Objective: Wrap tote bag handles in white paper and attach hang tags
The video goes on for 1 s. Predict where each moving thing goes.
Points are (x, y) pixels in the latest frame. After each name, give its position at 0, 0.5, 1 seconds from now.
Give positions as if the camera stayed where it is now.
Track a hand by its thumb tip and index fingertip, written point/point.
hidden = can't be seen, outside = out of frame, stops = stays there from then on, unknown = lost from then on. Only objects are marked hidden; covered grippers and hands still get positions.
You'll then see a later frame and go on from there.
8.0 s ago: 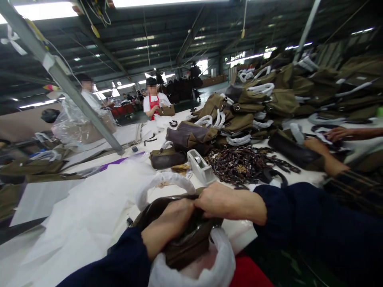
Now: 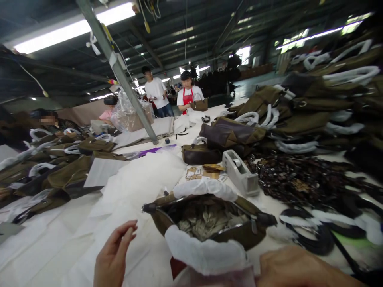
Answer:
left hand: (135, 228)/(135, 222) (171, 204)/(177, 202) unknown

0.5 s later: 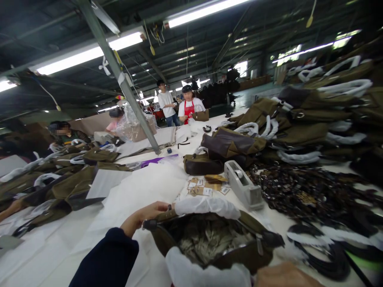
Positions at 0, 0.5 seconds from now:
olive tote bag with white-wrapped handles: (211, 243) (208, 235)

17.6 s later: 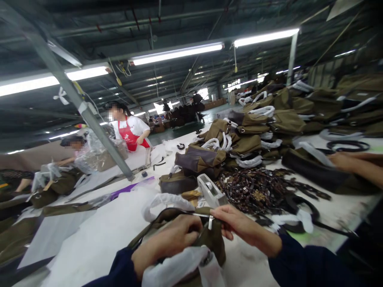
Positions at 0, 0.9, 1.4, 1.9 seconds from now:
left hand: (197, 235)/(202, 237) (199, 228)/(194, 237) (138, 248)/(135, 261) (122, 249)/(117, 260)

